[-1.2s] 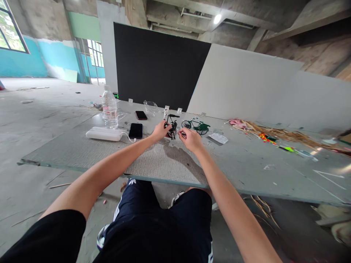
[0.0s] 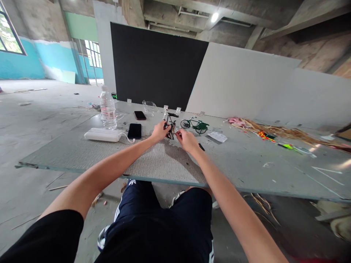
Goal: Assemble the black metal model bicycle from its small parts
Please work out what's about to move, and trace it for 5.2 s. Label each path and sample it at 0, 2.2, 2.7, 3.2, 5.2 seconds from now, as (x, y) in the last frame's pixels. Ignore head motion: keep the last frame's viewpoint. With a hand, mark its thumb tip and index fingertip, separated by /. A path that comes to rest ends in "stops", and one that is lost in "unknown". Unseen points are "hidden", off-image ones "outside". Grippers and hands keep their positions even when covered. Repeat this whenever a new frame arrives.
black model bicycle: (170, 126) (170, 123) (170, 121) (174, 119) (174, 117)

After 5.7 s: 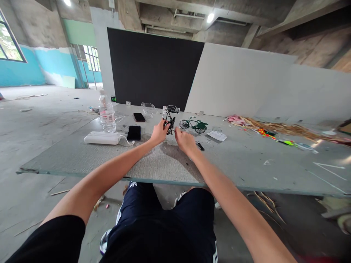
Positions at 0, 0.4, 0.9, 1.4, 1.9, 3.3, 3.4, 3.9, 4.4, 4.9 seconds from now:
black model bicycle: (169, 121) (178, 123) (173, 124) (172, 131) stops
small screwdriver: (175, 130) (181, 129) (189, 127) (188, 131) (187, 134) (188, 133) (188, 134) (190, 137) (193, 140) (193, 140)
left hand: (169, 125)/(170, 124) (172, 127)/(173, 125) (166, 124)/(167, 122) (167, 128)/(168, 125) (164, 135)/(164, 127) (164, 133)/(164, 127) (164, 135)/(164, 127) (162, 130)/(161, 125) (159, 130)/(158, 129) (159, 130)/(157, 129)

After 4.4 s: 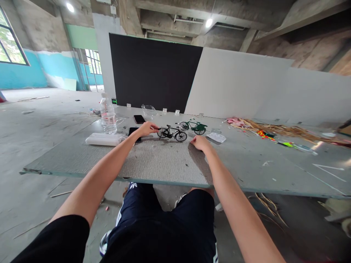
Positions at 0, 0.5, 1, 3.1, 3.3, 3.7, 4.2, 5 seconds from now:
left hand: (159, 131)/(158, 130) (159, 132)/(157, 130) (158, 124)/(160, 124) (160, 125)/(160, 127) (165, 130)/(164, 128) (163, 130)/(161, 129) stops
right hand: (191, 142)/(192, 144) (190, 142)/(192, 144) (190, 142)/(192, 143) (205, 143)/(207, 140) (205, 145)/(205, 144) (194, 128)/(196, 122) (201, 128)/(198, 125) (207, 128)/(203, 126)

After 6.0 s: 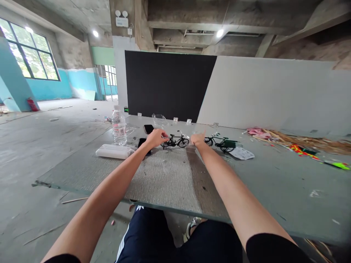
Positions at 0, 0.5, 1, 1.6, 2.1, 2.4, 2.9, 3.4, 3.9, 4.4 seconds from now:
miniature black pannier bag: (196, 137) (194, 136) (194, 139) (181, 144) (177, 142) stops
left hand: (169, 139)/(167, 139) (170, 140)/(168, 139) (173, 142)/(171, 139) (174, 145)/(174, 140) (171, 142)/(176, 141) (175, 139)/(174, 143) (175, 139)/(175, 141) (174, 135)/(173, 138) (177, 143)/(176, 141) (175, 142)/(175, 141)

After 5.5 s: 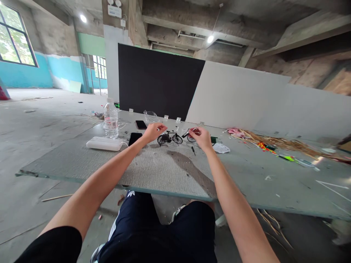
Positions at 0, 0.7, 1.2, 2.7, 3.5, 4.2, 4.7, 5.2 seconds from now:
thin black model part: (186, 134) (169, 128) (167, 127) (168, 129) stops
right hand: (188, 130)/(190, 131) (181, 127)/(180, 127) (173, 129)/(176, 124) (175, 133)/(175, 127) (180, 128)/(179, 129) (180, 129)/(179, 130) stops

